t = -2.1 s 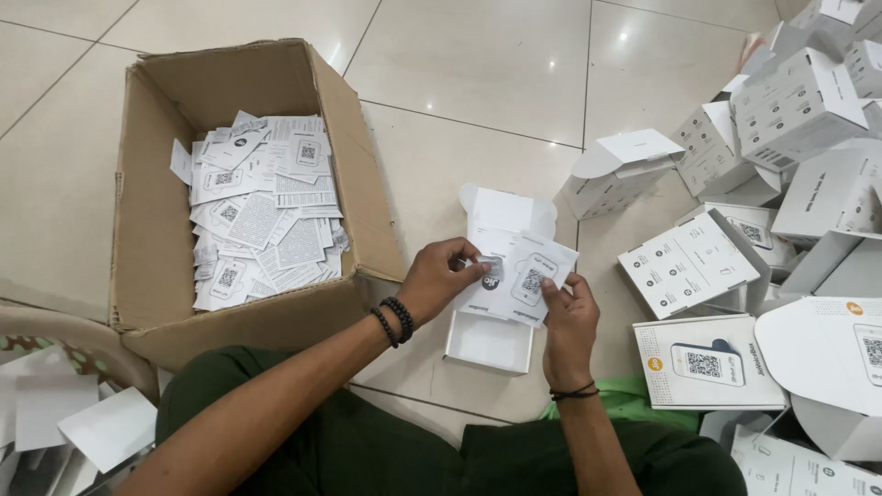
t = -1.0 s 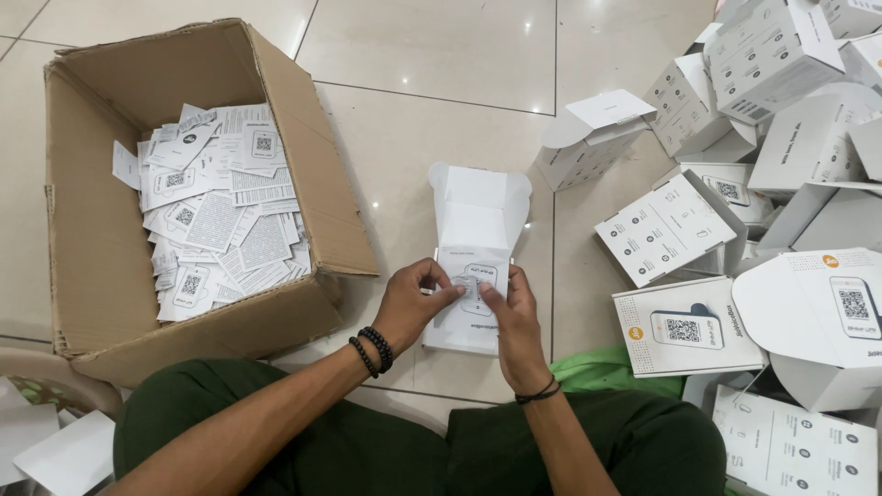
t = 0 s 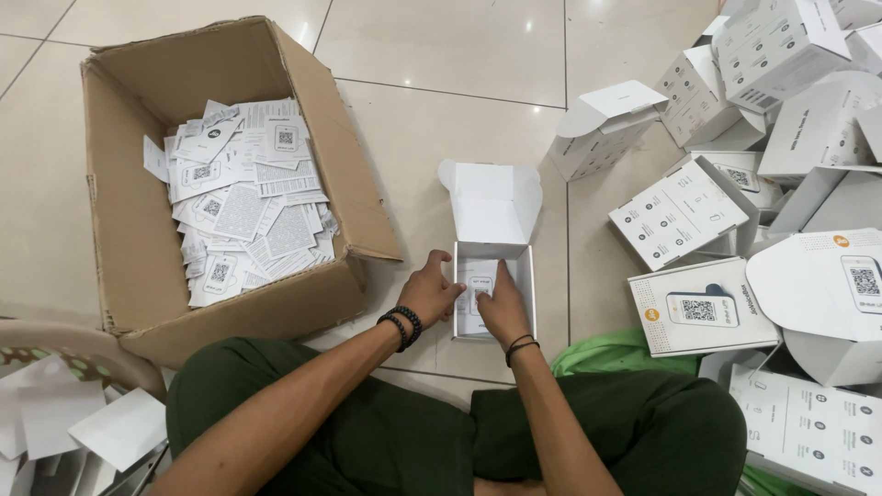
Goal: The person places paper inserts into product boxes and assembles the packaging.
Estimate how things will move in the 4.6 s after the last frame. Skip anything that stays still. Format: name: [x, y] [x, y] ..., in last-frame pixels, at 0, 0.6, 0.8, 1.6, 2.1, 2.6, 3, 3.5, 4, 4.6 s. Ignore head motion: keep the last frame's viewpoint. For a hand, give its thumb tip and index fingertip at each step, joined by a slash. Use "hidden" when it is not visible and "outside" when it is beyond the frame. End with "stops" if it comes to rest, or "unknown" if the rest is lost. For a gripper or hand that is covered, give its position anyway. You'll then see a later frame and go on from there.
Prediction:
white product box: [492, 269] [517, 264] stops
bunch of leaflets with QR code: [478, 295] [528, 310] [528, 310] [528, 310] [528, 310] [528, 310] [528, 310] [528, 310] hidden hidden
folded white cardboard insert with slot: hidden hidden hidden outside outside [704, 365] [534, 280] [523, 303] [507, 321] [507, 321]
left hand: [463, 285]/[447, 259] [495, 281]/[490, 266] [560, 299]/[560, 279] outside outside [711, 359]/[694, 309] [516, 266]/[522, 239] [507, 275]/[515, 266] [291, 343]/[285, 323] [24, 469]/outside
right hand: [480, 295]/[499, 254] [529, 299]/[545, 266] [584, 313]/[605, 280] outside outside [716, 353]/[702, 323] [545, 342]/[549, 323] [547, 347]/[551, 340] [300, 355]/[286, 336] [123, 452]/[86, 424]

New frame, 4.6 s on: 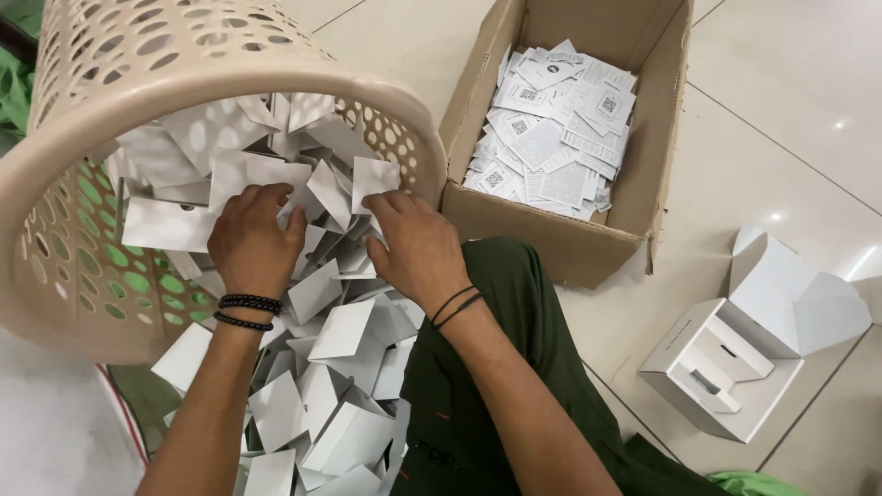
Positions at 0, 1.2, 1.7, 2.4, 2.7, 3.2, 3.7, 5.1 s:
white product box: [744, 351] [744, 351] [744, 351] [744, 351] [744, 351] [727, 346] [685, 348] [675, 373]
white cardboard tray insert: hidden [819, 301] [740, 345] [698, 358] [684, 363] [695, 361] [681, 350] hidden
left hand: [301, 207]/[291, 190] [759, 294]/[757, 269] [706, 366]/[764, 296] [659, 374]/[698, 312] [645, 372]/[685, 322] [658, 357]/[679, 352] [705, 312]/[688, 279] [662, 337]/[673, 279]
right hand: [371, 243]/[366, 206] [775, 325]/[840, 298] [715, 386]/[757, 328] [686, 394]/[707, 342] [669, 401]/[687, 347] [685, 419]/[749, 363] [698, 396]/[765, 374] [711, 375]/[724, 344]

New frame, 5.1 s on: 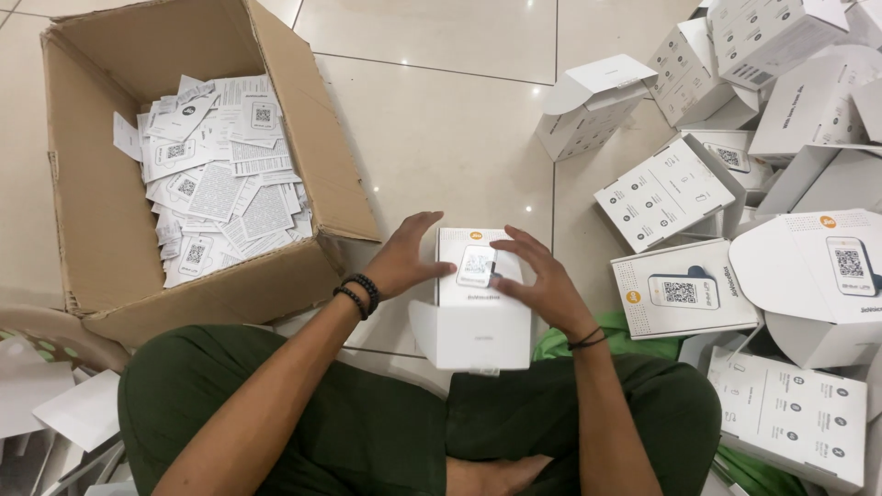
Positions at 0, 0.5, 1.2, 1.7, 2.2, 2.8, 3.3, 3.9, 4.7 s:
white product box: [480, 292] [489, 263] [511, 241] [507, 235] [494, 237] [503, 245] [509, 213] outside hidden
left hand: [454, 270]/[437, 213] [447, 264]/[424, 247] [474, 249]/[457, 223] [453, 239]/[449, 229] [459, 237]/[438, 224] [477, 276]/[463, 221] [447, 280]/[437, 222] [452, 313]/[460, 245] [451, 311]/[450, 247]
right hand: [496, 278]/[500, 242] [518, 263]/[551, 234] [557, 257]/[568, 228] [548, 254]/[567, 220] [527, 263]/[533, 230] [522, 268]/[543, 231] [522, 247]/[553, 230] [443, 130]/[434, 145] [522, 294]/[521, 272]

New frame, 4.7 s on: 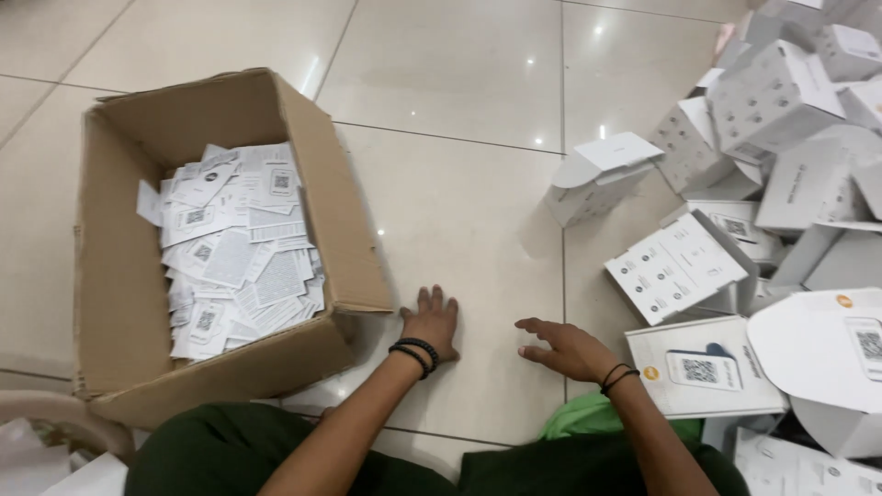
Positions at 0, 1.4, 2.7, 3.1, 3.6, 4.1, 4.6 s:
white product box: [601, 179] [569, 231] [497, 313] stops
bunch of leaflets with Jio logo: hidden hidden hidden [251, 222] [279, 211] [309, 194] [292, 219]
left hand: [453, 364]/[452, 300] [544, 149]/[541, 151] [291, 289]/[255, 253] [244, 217]/[247, 224] [297, 258]/[264, 227] [225, 212]/[233, 224] [260, 223]/[271, 223]
right hand: [522, 350]/[521, 326] [580, 285]/[591, 266] [264, 266]/[271, 261] [300, 241]/[304, 215] [316, 226]/[317, 197] [343, 219]/[341, 184] [337, 220]/[334, 202]

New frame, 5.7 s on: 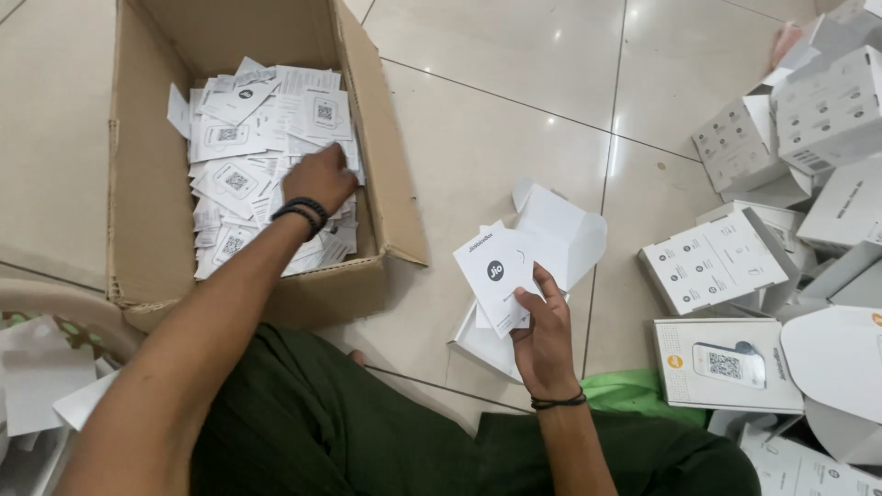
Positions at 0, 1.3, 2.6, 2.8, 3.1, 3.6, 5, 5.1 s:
bunch of leaflets with Jio logo: [498, 276] [499, 309] [511, 325] stops
white cardboard tray insert: hidden hidden hidden outside outside outside [419, 332] [419, 332]
left hand: [347, 175]/[341, 169] [476, 300]/[464, 261] [190, 349]/[163, 320] outside outside outside outside outside
right hand: [523, 289]/[527, 260] [500, 308]/[508, 274] [265, 332]/[253, 280] [47, 433]/outside [15, 476]/outside [79, 390]/[86, 281] outside outside

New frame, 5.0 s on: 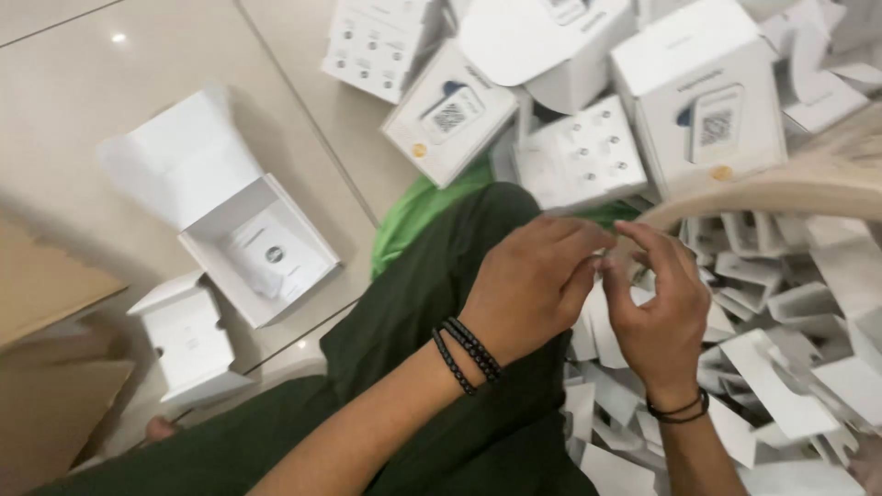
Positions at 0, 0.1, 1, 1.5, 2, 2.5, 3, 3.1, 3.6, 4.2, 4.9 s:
white cardboard tray insert: [189, 340] [189, 340] [189, 340] [189, 340] [189, 340] [189, 340] [159, 337] [120, 330] [173, 242] [228, 233] [250, 241]
folded white cardboard insert with slot: [601, 324] [601, 324] [371, 194] [103, 258] [101, 261] outside outside outside outside hidden hidden
left hand: [591, 267]/[607, 243] [632, 301]/[653, 281] [395, 185]/[402, 150] [200, 241]/[178, 213] [218, 249]/[202, 228] [160, 302]/[161, 296] [126, 313]/[119, 317] [80, 312]/[79, 294] [127, 269]/[106, 226] [231, 278]/[172, 228] [262, 286]/[194, 240]
right hand: [608, 262]/[622, 223] [682, 291]/[698, 264] [457, 230]/[466, 137] [250, 212]/[231, 181] [257, 216]/[237, 192] [227, 247]/[206, 232] [207, 266]/[198, 246] [204, 263]/[193, 232] [237, 273]/[221, 153] [283, 257]/[248, 166] [301, 254]/[258, 179]

